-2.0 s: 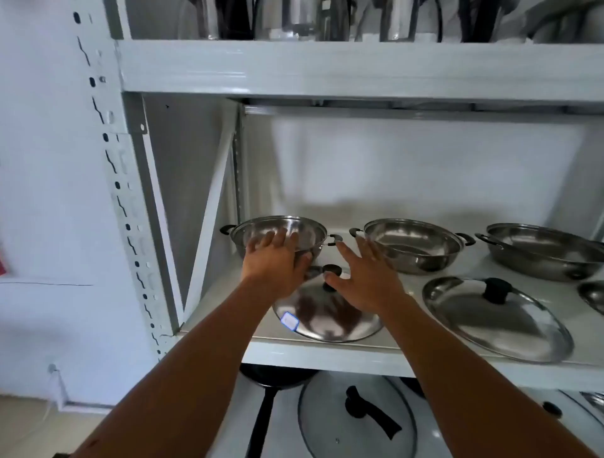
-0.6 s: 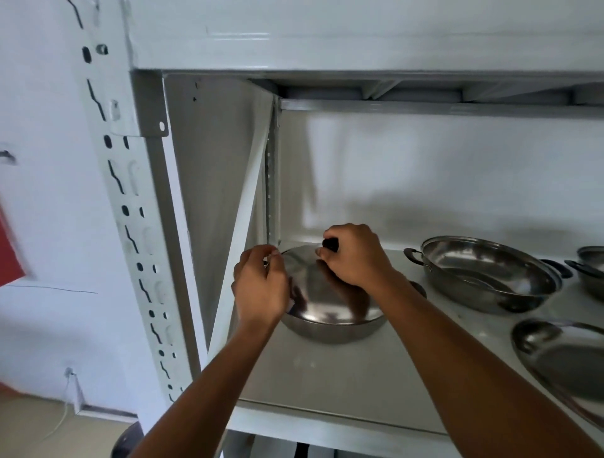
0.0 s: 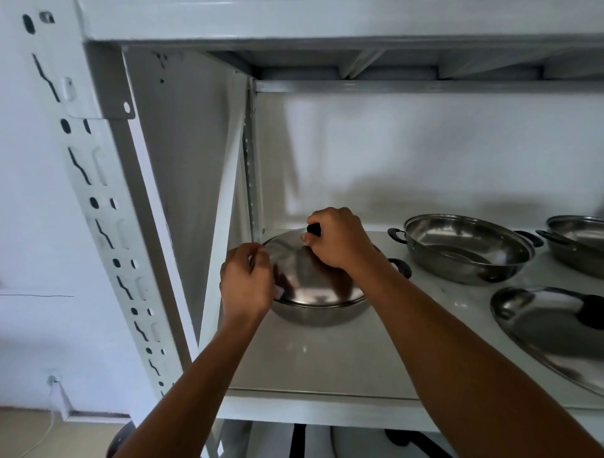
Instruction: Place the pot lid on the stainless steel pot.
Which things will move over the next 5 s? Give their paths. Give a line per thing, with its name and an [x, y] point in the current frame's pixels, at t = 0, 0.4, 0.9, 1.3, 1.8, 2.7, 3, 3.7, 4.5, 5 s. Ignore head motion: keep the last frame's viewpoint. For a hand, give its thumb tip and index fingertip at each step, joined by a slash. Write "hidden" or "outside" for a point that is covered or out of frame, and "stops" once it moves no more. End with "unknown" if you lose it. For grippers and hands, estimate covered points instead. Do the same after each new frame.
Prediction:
stainless steel pot: [316, 304] [323, 302] [303, 303] stops
steel lid with black knob: [559, 335] [559, 335] [559, 335] [559, 335] [603, 355] [514, 260] [505, 269] [504, 267] [521, 270] [521, 270]
stainless steel pot: [465, 248] [465, 248] [465, 248] [465, 248] [468, 244] [520, 300] [520, 298] [512, 292] [522, 304] [522, 304]
left hand: [259, 251]/[267, 249] [298, 252]/[298, 245] [439, 274]/[437, 258] [512, 278]/[500, 265] [501, 268]/[496, 269] [575, 319]/[572, 309] [580, 312]/[573, 302] [595, 301]/[588, 298] outside outside
right hand: [304, 235]/[312, 234] [310, 241]/[321, 244] [441, 249]/[440, 242] [541, 283]/[532, 271] [592, 313]/[598, 308] [520, 225]/[521, 217] [510, 237]/[512, 228] [502, 240]/[515, 234] outside outside

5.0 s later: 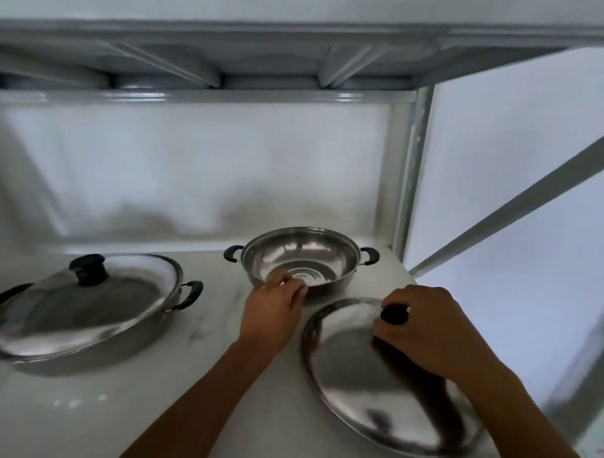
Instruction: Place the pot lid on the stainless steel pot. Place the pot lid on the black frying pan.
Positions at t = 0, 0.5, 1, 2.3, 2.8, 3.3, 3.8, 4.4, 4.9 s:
steel lid with black knob: [394, 373] [355, 294] [306, 291] [308, 281] [308, 281] hidden hidden hidden hidden
stainless steel pot: [301, 262] [272, 303] [303, 332] [317, 310] [317, 310] hidden hidden hidden hidden
glass lid with long black handle: hidden hidden hidden outside outside outside outside outside [4, 451]
left hand: [302, 288]/[302, 290] [311, 350]/[321, 342] [277, 337]/[274, 342] [127, 448]/[146, 397] outside outside outside outside outside
right hand: [373, 322]/[380, 317] [347, 246]/[355, 232] [290, 256]/[300, 247] [169, 402]/[206, 360] outside outside outside outside outside/[0, 423]

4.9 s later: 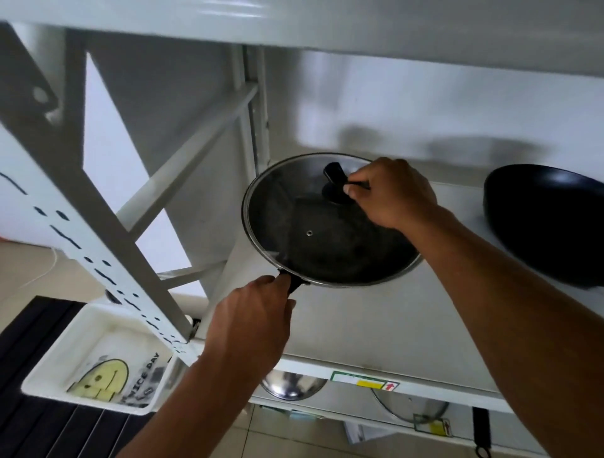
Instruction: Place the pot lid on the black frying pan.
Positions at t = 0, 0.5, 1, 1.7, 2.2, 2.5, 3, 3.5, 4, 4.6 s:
glass lid with long black handle: [335, 219] [327, 218] [332, 218] [327, 217] [321, 215] [324, 217] [325, 216] [319, 215] [322, 217] [289, 213]
black frying pan: [332, 229] [327, 227] [332, 228] [327, 227] [320, 223] [323, 225] [324, 224] [318, 223] [322, 225] [288, 227]
left hand: [297, 290]/[296, 268] [293, 292]/[287, 278] [291, 293]/[285, 283] [294, 298]/[278, 292] [295, 297]/[295, 288] [294, 300]/[295, 292] [291, 292]/[294, 283] [290, 293]/[291, 290] [288, 294]/[287, 295] outside/[579, 308]
right hand: [344, 185]/[342, 181] [339, 187]/[342, 191] [347, 186]/[351, 188] [358, 184]/[363, 190] [374, 190]/[366, 172] [380, 195]/[371, 178] [380, 192]/[370, 176] [375, 190]/[366, 175] [380, 192]/[371, 176] outside

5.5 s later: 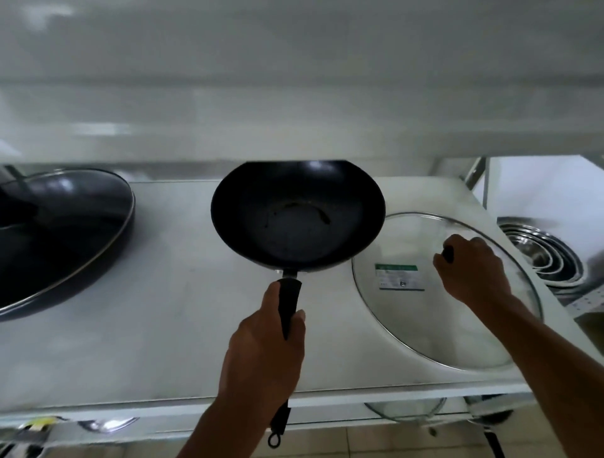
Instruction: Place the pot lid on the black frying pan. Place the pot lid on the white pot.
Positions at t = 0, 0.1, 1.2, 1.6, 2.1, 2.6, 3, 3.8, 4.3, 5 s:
glass lid with knob and label: [445, 288] [450, 296] [316, 236] [306, 239] [306, 240] [304, 241] [304, 235] [247, 221] [247, 221] hidden
black frying pan: [297, 214] [297, 212] [303, 248] [309, 246] [310, 246] [309, 246] [310, 241] [305, 224] stops
steel lid with black knob: [107, 424] [107, 424] [107, 424] [107, 424] [107, 424] [107, 424] [107, 424] [107, 424] [107, 424] [106, 406]
left hand: [300, 307]/[294, 285] [302, 307]/[297, 290] [300, 348]/[274, 311] [300, 347]/[284, 314] [300, 348]/[293, 319] [299, 351]/[294, 327] [299, 340]/[299, 327] outside/[5, 416] [47, 449]/[52, 439] [94, 348]/[98, 349]
right hand: [440, 257]/[448, 258] [443, 263]/[451, 262] [303, 198]/[323, 201] [297, 203]/[313, 207] [295, 199]/[310, 205] [295, 201]/[308, 204] [290, 206]/[309, 182] outside/[32, 387] [84, 442]/[102, 421] [94, 384]/[104, 380]

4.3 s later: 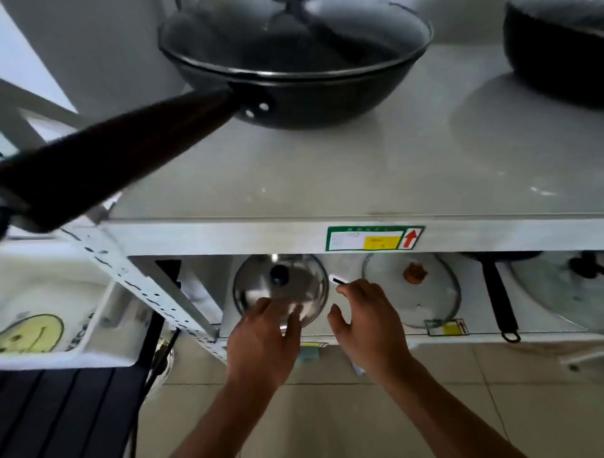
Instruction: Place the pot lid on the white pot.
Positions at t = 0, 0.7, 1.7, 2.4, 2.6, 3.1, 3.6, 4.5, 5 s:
steel lid with black knob: [280, 288] [280, 304] [311, 307] [272, 279] [270, 276] stops
stainless steel pot: hidden [276, 225] [242, 282] [275, 299] [273, 295] [269, 292] stops
glass lid with gold crown knob: [412, 288] [412, 288] [412, 288] [412, 288] [412, 288] [412, 288] [411, 292] [417, 275] [392, 245]
white pot with black interior: hidden [373, 216] [373, 216] [373, 216] [373, 216] [373, 216] [373, 216] [383, 253] [384, 253]
left hand: [298, 315]/[294, 307] [250, 249]/[249, 252] [266, 303]/[270, 310] [241, 313]/[258, 322] [236, 309]/[253, 314] [326, 297]/[319, 293] [369, 276]/[349, 264] [369, 333]/[352, 307] [390, 311]/[372, 280]
right hand: [334, 311]/[338, 294] [265, 281]/[272, 279] [304, 267]/[318, 263] [264, 260]/[275, 259] [263, 256]/[274, 256] [340, 245]/[345, 236] [402, 272]/[409, 272] [417, 246]/[427, 241] [387, 226]/[392, 222]

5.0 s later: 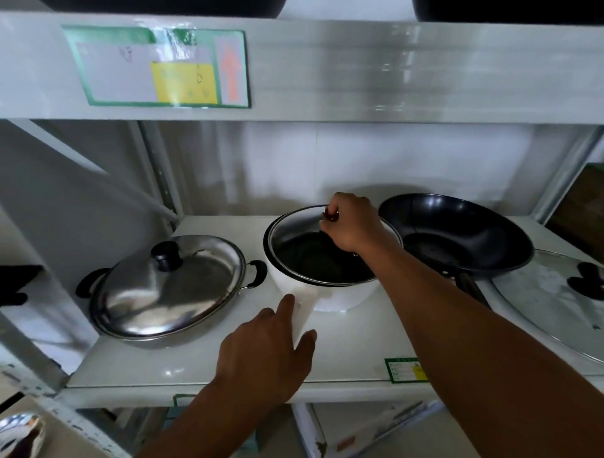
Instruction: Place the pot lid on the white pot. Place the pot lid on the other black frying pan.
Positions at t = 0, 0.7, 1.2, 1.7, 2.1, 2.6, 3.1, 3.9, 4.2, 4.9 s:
glass lid with long black handle: [559, 300] [559, 300] [559, 300] [559, 300] [559, 300] [588, 309] outside [489, 234] [473, 238] [460, 240]
black frying pan: [456, 234] [456, 234] [456, 234] [456, 234] [456, 234] [453, 234] [457, 236] [460, 243] [467, 247] [470, 252]
left hand: [316, 322]/[293, 278] [309, 319]/[298, 286] [307, 319]/[295, 285] [422, 310]/[396, 284] [493, 280]/[451, 266] [501, 305]/[479, 267] [489, 305]/[477, 290] [484, 316]/[480, 278] [500, 323]/[493, 291] [519, 327]/[503, 301]
right hand: [323, 220]/[330, 216] [323, 217]/[328, 212] [315, 221]/[323, 215] [391, 213]/[396, 209] outside outside outside [540, 215]/[524, 210] [520, 216]/[507, 216] [497, 216]/[484, 214]

